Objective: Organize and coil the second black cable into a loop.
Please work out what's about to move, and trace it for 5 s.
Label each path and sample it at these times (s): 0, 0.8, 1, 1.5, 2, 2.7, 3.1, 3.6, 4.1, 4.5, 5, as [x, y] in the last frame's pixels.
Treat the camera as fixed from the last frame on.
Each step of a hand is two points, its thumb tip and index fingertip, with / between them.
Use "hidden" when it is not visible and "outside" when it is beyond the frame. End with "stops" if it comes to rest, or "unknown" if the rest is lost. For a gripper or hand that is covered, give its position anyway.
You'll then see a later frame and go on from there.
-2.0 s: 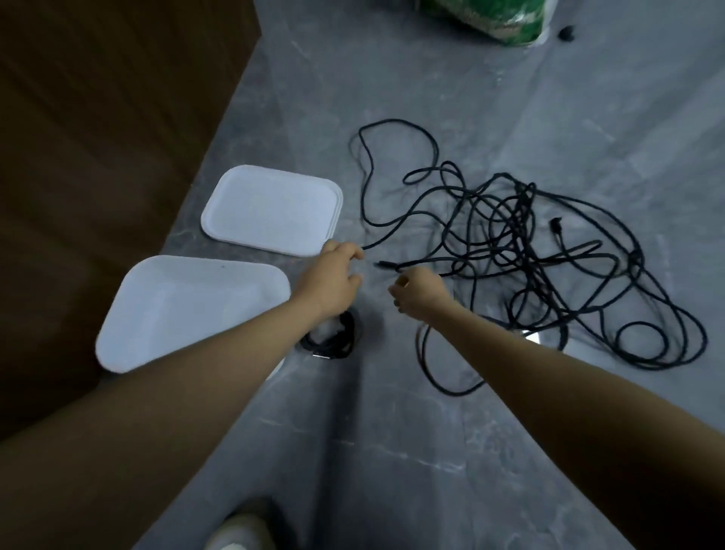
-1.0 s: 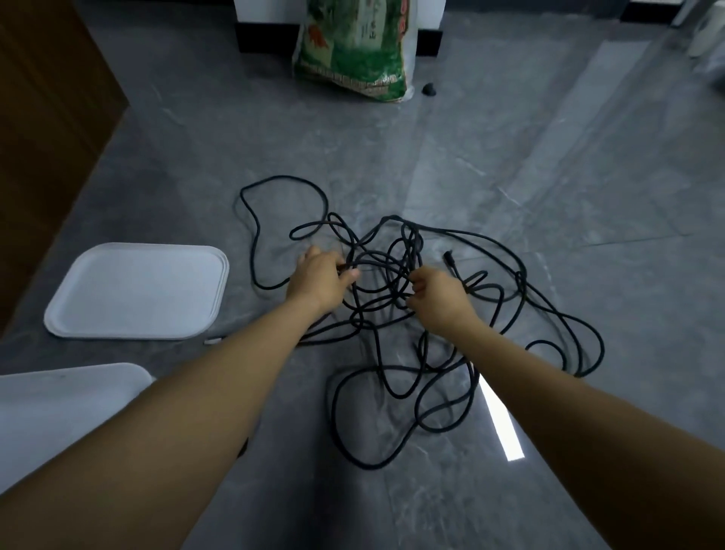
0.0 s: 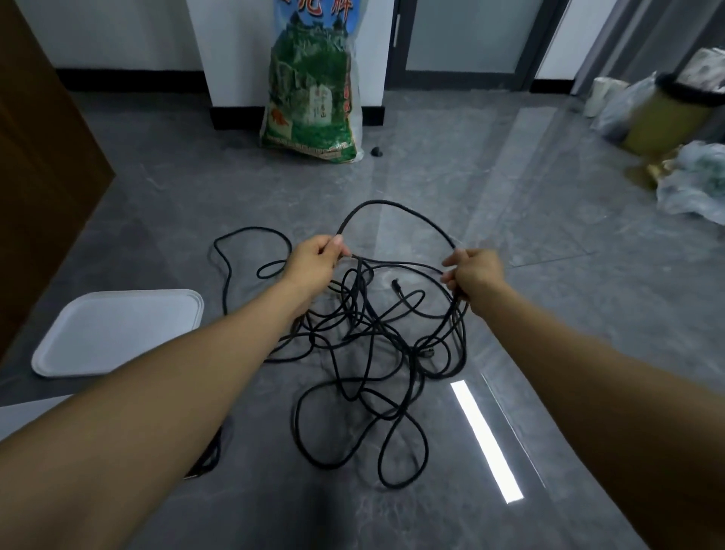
long black cable: [402, 329] [435, 274] [536, 178] hidden hidden hidden hidden hidden hidden hidden hidden
left hand: [339, 234]/[350, 254] outside outside unknown
right hand: [460, 249]/[444, 265] [553, 60]/[541, 60] outside unknown

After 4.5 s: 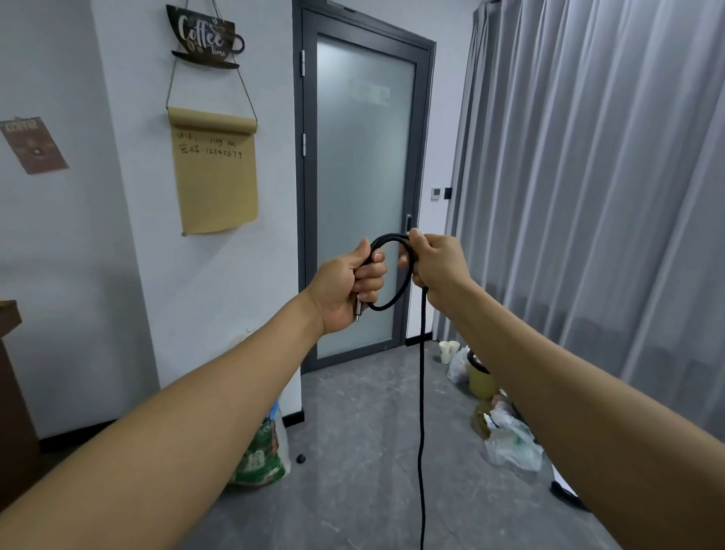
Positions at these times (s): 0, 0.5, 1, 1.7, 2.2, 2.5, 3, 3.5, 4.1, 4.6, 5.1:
long black cable: [399, 293] [373, 270] [323, 277] [378, 284] [321, 274] [307, 258] [353, 292] [369, 297] [349, 273] [433, 331] [378, 378]
left hand: [368, 239]/[376, 261] [329, 227]/[336, 244] [257, 216]/[264, 231] [369, 251]/[369, 282] [290, 236]/[281, 256] [243, 229]/[247, 251] [329, 228]/[333, 250] [366, 253]/[363, 282] [309, 255]/[286, 267] [278, 224]/[281, 244] [337, 243]/[346, 275]
right hand: [414, 229]/[401, 252] [391, 244]/[386, 260] [363, 285]/[356, 293] [363, 272]/[380, 269] [411, 292]/[414, 307] [400, 298]/[404, 307] [372, 285]/[379, 297] [357, 276]/[372, 283] [400, 284]/[413, 301] [419, 278]/[411, 278] [359, 272]/[353, 278]

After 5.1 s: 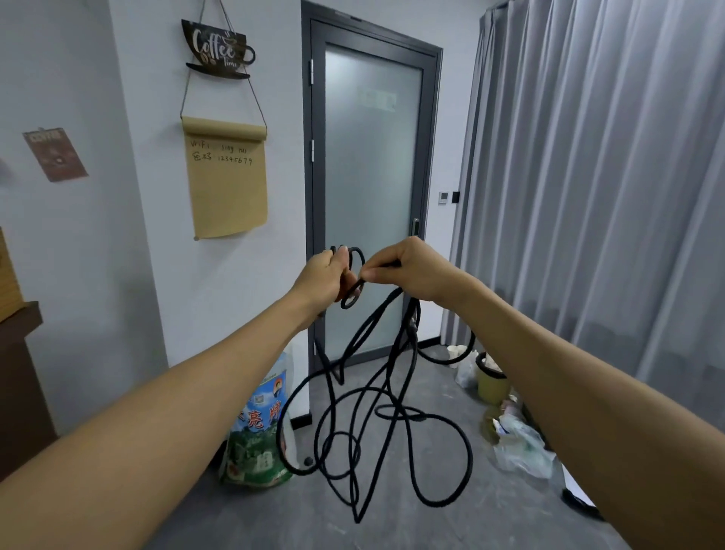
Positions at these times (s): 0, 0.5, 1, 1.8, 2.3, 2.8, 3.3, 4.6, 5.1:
long black cable: [379, 374] [414, 369] [414, 389] [365, 385] [381, 382] [378, 377] [387, 377] [439, 402] [383, 419]
left hand: [341, 244]/[349, 274] [373, 253]/[378, 281] [385, 272]/[362, 288] [349, 280]/[333, 297] [380, 302]/[357, 316] [369, 293]/[361, 304] [366, 276]/[363, 307] [409, 301]/[405, 323] [359, 322]/[346, 341]
right hand: [361, 272]/[356, 277] [391, 250]/[384, 254] [393, 281]/[401, 295] [380, 303]/[387, 317] [375, 276]/[369, 287] [364, 280]/[340, 287] [366, 305]/[360, 308] [411, 312]/[414, 327] [412, 348]/[409, 349]

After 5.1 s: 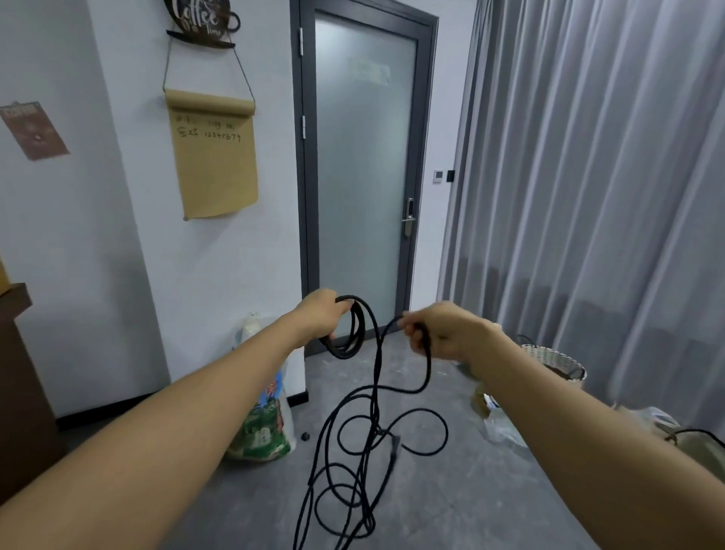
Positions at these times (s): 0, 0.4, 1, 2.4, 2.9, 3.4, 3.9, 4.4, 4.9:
long black cable: [374, 391] [375, 386] [397, 384] [412, 365] [381, 409] [379, 430] [384, 411] [370, 390] [358, 382]
left hand: [350, 298]/[338, 316] [358, 299]/[354, 312] [372, 309]/[386, 303] [389, 277]/[379, 299] [323, 273]/[318, 294] [309, 288]/[304, 310] [312, 292]/[307, 315] [369, 321]/[352, 345] [358, 288]/[348, 313]
right hand: [403, 322]/[400, 324] [371, 304]/[347, 304] [386, 293]/[391, 304] [392, 303]/[397, 313] [385, 394]/[380, 397] [380, 408]/[383, 419] [388, 394]/[411, 382] [372, 301]/[356, 311] [362, 313]/[353, 296]

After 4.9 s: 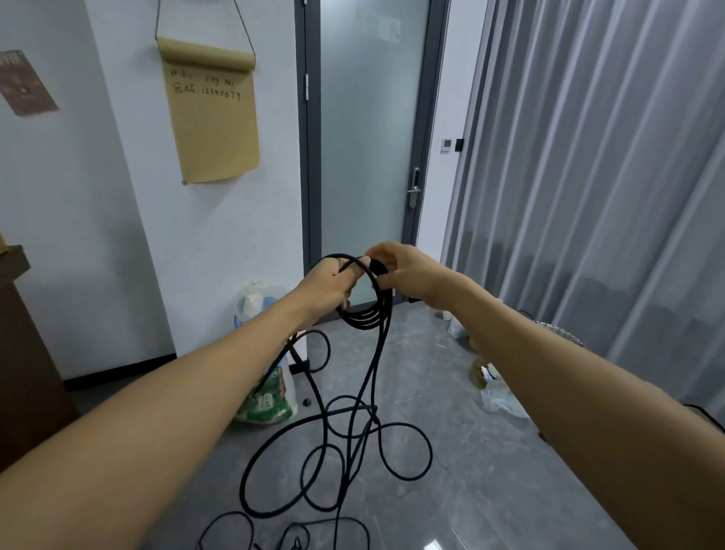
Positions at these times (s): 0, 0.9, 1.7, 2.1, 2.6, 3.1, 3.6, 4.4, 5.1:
long black cable: [368, 352] [422, 326] [400, 296] [330, 263] [340, 261] [380, 289] [318, 281] [361, 273] [350, 303]
left hand: [370, 255]/[359, 281] [393, 250]/[355, 261] [395, 233]/[382, 263] [299, 225]/[294, 242] [328, 204]/[331, 238] [373, 227]/[376, 261] [317, 240]/[306, 249] [365, 228]/[368, 261] [364, 264]/[340, 274]
right hand: [373, 282]/[364, 264] [425, 273]/[429, 283] [395, 271]/[409, 290] [437, 294]/[435, 306] [380, 271]/[369, 282] [367, 236]/[388, 259] [427, 287]/[434, 306] [366, 264]/[370, 263] [394, 268]/[410, 284]

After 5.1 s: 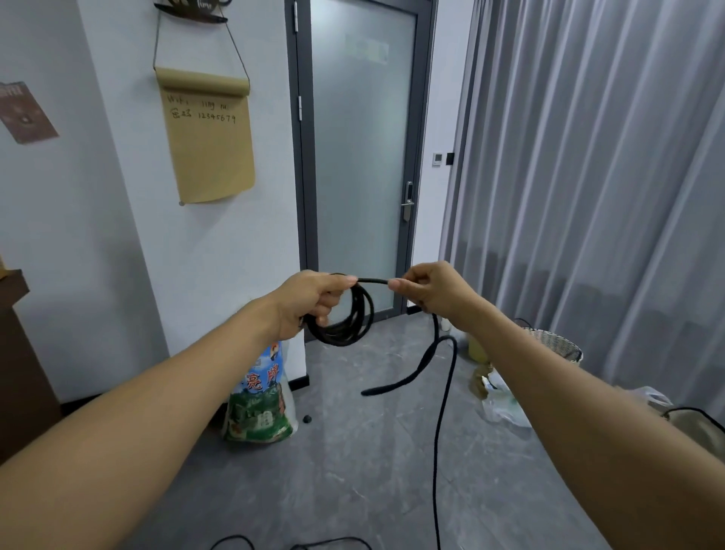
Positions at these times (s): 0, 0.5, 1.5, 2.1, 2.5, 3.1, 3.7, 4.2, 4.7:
long black cable: [343, 315] [288, 294] [272, 282] [324, 310] [374, 306] [381, 311] [376, 314] [296, 272] [313, 278]
left hand: [356, 278]/[332, 288] [280, 262]/[277, 271] [253, 251]/[254, 263] [316, 260]/[316, 280] [365, 272]/[362, 296] [371, 272]/[378, 296] [369, 271]/[369, 293] [271, 238]/[272, 249] [303, 240]/[315, 262]
right hand: [384, 280]/[400, 295] [414, 347]/[438, 361] [448, 339]/[437, 330] [347, 295]/[348, 312] [397, 254]/[396, 271] [417, 264]/[410, 269] [417, 259]/[412, 268] [419, 296]/[419, 309] [334, 281]/[333, 291]

